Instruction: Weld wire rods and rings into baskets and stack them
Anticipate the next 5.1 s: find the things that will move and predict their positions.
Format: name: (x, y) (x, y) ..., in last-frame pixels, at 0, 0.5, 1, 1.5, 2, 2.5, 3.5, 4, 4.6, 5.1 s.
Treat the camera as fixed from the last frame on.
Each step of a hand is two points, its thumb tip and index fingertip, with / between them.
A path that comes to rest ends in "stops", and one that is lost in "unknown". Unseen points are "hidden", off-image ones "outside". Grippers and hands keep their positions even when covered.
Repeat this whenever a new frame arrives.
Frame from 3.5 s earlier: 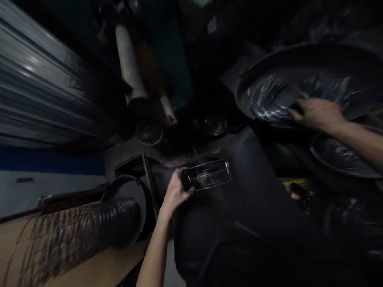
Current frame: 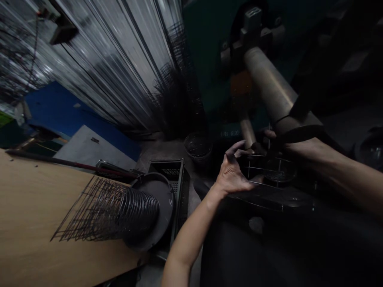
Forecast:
round wire basket: (272, 175) (272, 178) (266, 178) (266, 178) (266, 178) (266, 178) (265, 177) (262, 174) (353, 286) outside
curved wire handle rod: hidden hidden (248, 146) (248, 146) (248, 146) (248, 146) hidden hidden (305, 148) (276, 181)
curved wire handle rod: hidden hidden hidden outside hidden outside hidden hidden (336, 149) (308, 202)
left hand: (270, 180)/(243, 144) (263, 172)/(249, 153) (224, 203)/(205, 182) outside outside (382, 241)/(355, 205) unknown

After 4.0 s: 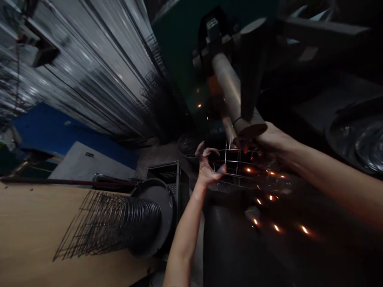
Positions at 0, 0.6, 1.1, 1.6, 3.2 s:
round wire basket: (244, 167) (326, 257) (313, 266) (296, 260) (290, 254)
curved wire handle rod: hidden (284, 138) (263, 172) (265, 163) (295, 166)
curved wire handle rod: hidden (299, 138) (282, 188) (301, 175) (293, 181)
left hand: (227, 165)/(207, 144) outside (375, 238)/(354, 225) (304, 203)/(306, 202) (275, 279)/(268, 241)
right hand: (238, 131)/(241, 130) (349, 185)/(350, 173) (271, 162)/(261, 160) (288, 177)/(282, 166) (274, 222)/(277, 222)

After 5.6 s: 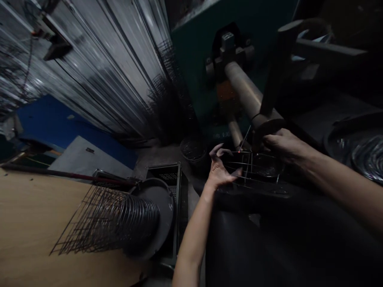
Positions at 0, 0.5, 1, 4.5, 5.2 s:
round wire basket: (253, 170) (250, 169) (266, 201) outside outside
curved wire handle rod: (247, 134) (247, 129) (282, 154) (267, 179) (251, 154)
curved wire handle rod: (270, 146) (281, 151) (292, 158) (271, 178) (254, 153)
left hand: (248, 171)/(224, 150) (242, 167)/(221, 145) (259, 220)/(264, 204) (259, 186)/(261, 178) (240, 160)/(242, 156)
right hand: (245, 132)/(255, 134) (244, 133)/(256, 134) (274, 142)/(274, 148) unknown

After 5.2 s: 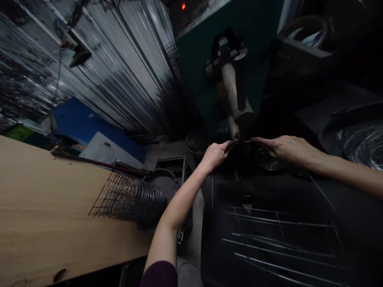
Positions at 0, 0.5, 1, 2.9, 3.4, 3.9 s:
round wire basket: (278, 239) (281, 237) (284, 236) (250, 173) (238, 169) (225, 164)
curved wire handle rod: (242, 143) (243, 140) (247, 140) (284, 148) (268, 146) (254, 145)
curved wire handle rod: (245, 142) (246, 138) (250, 139) (286, 156) (273, 155) (259, 152)
left hand: (232, 147)/(235, 145) (232, 146)/(234, 143) (234, 145)/(233, 144) (225, 157)/(229, 162) (218, 160)/(223, 164) (209, 160)/(214, 164)

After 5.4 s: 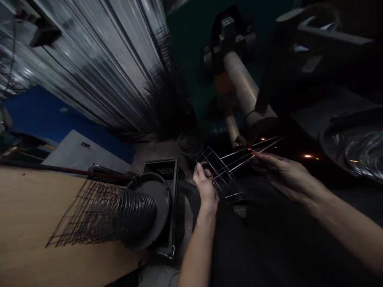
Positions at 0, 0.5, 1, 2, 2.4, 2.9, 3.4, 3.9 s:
round wire basket: (224, 177) (220, 172) (234, 180) (239, 187) (233, 185) (224, 182) (219, 175) (218, 179)
curved wire handle rod: (251, 147) (245, 145) (252, 156) (273, 158) (267, 156) (258, 154) (249, 152) (244, 152)
curved wire handle rod: (254, 155) (249, 155) (256, 163) (277, 168) (271, 166) (262, 164) (253, 162) (249, 160)
short wire piece: (251, 151) (244, 146) hidden hidden hidden hidden hidden hidden
left hand: (198, 160)/(206, 164) (194, 156)/(202, 158) (254, 220)/(248, 222) (215, 174)/(221, 180) unknown
right hand: (255, 156)/(254, 153) (264, 165)/(261, 164) (255, 175)/(251, 172) unknown

